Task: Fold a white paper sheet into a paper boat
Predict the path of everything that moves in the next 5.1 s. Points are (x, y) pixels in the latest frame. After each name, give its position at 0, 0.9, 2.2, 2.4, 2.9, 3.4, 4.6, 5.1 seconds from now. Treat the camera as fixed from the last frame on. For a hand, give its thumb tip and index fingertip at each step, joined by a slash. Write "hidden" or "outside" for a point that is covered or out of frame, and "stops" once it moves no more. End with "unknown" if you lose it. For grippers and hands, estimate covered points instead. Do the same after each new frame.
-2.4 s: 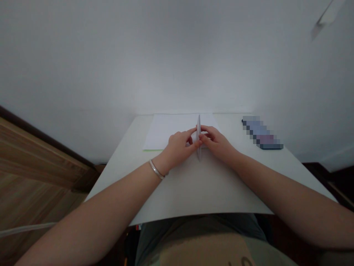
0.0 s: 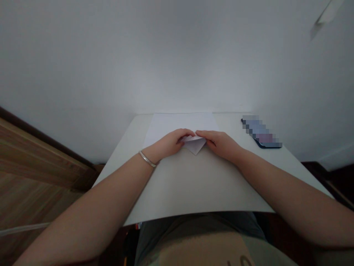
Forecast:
left hand: (183, 142)/(195, 136) (185, 138)/(192, 132) (183, 146)/(198, 137) (185, 147)/(198, 138) (192, 146)/(198, 139) (192, 145)/(196, 135) (194, 147)/(191, 134) (193, 142)/(191, 127)
right hand: (207, 141)/(193, 134) (206, 135)/(197, 130) (210, 140)/(198, 139) (210, 142)/(198, 140) (200, 145)/(198, 143) (197, 147)/(197, 141) (199, 147)/(201, 134) (200, 141)/(202, 136)

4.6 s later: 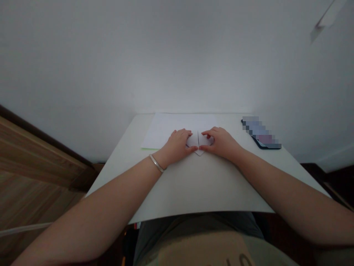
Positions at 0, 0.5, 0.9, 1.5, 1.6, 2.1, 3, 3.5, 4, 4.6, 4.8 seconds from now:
white folded paper boat: (199, 141) (200, 140) (200, 133) (196, 142) (194, 142) (194, 142) (200, 144) stops
left hand: (196, 148)/(192, 135) (195, 143)/(193, 129) (197, 144)/(191, 120) (188, 135)/(192, 132) (189, 136)/(191, 133) (191, 141)/(194, 134) (196, 152)/(200, 138) (194, 149)/(201, 140) (194, 149)/(199, 141) (194, 149)/(198, 139) (194, 148)/(197, 137)
right hand: (200, 148)/(202, 135) (201, 142)/(203, 138) (201, 136)/(202, 134) (200, 145)/(199, 143) (198, 149)/(195, 149) (197, 152)/(192, 153) (210, 148)/(205, 151) (214, 145)/(208, 147) (210, 150)/(207, 148) (203, 141)/(197, 134) (203, 143)/(199, 139)

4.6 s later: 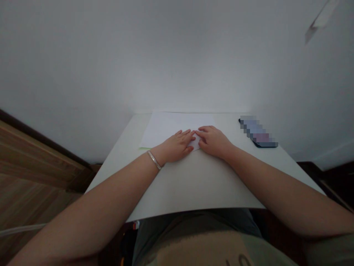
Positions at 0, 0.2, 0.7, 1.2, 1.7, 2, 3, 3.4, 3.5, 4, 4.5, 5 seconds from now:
white folded paper boat: (197, 141) (197, 141) (197, 141) (195, 140) (194, 139) (193, 135) stops
left hand: (192, 147)/(195, 138) (192, 147)/(194, 136) (192, 147)/(195, 136) (192, 146)/(196, 135) (187, 140)/(185, 133) (187, 133)/(185, 132) (194, 131)/(194, 127) (195, 131)/(195, 129) (196, 130)/(195, 129) (196, 129)/(194, 131) (193, 128)/(192, 130) (187, 124)/(186, 124)
right hand: (201, 140)/(195, 133) (201, 141)/(197, 137) (201, 151)/(203, 146) (194, 144)/(195, 136) (197, 143)/(195, 129) (199, 140)/(200, 122) (200, 129)/(197, 129) (198, 129)/(199, 129) (197, 130)/(198, 130) (197, 131)/(198, 132) (199, 130)/(199, 131) (204, 124)/(204, 125)

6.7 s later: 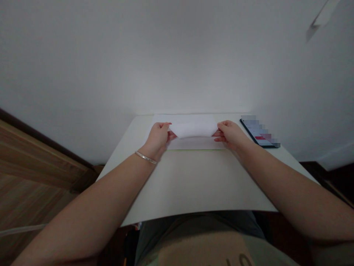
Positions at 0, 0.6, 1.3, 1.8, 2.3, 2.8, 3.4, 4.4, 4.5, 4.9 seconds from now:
white folded paper boat: (194, 129) (194, 137) (193, 138) (192, 137) (194, 135) (194, 138) (193, 139) (194, 139) stops
left hand: (169, 125)/(171, 124) (169, 130)/(168, 134) (169, 134)/(166, 134) (169, 131)/(167, 133) (186, 133)/(176, 121) (187, 138)/(184, 134) (183, 136)/(178, 138) (180, 137)/(188, 132) (183, 140)/(195, 138) (188, 144)/(194, 141)
right hand: (216, 125)/(217, 125) (218, 136)/(219, 138) (216, 136)/(218, 137) (202, 134)/(201, 131) (200, 137)/(202, 138) (203, 136)/(204, 136) (204, 134)/(204, 137) (203, 135)/(205, 136) (204, 134)/(205, 135) (204, 144)/(202, 142)

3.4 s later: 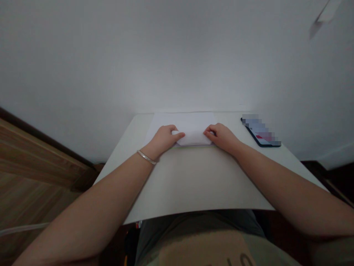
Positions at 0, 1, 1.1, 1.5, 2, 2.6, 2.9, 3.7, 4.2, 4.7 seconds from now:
left hand: (184, 134)/(179, 137) (181, 136)/(189, 131) (184, 139)/(196, 137) (189, 143)/(195, 140) (193, 145)/(200, 140) (194, 145)/(200, 138) (193, 143)/(200, 135) (192, 139)/(191, 136) (194, 138)/(191, 135) (192, 137)/(196, 134)
right hand: (205, 133)/(205, 136) (205, 134)/(207, 135) (205, 133)/(206, 134) (205, 143)/(204, 141) (208, 142)/(206, 145) (210, 144)/(206, 143) (209, 141)/(204, 140) (200, 136)/(202, 136) stops

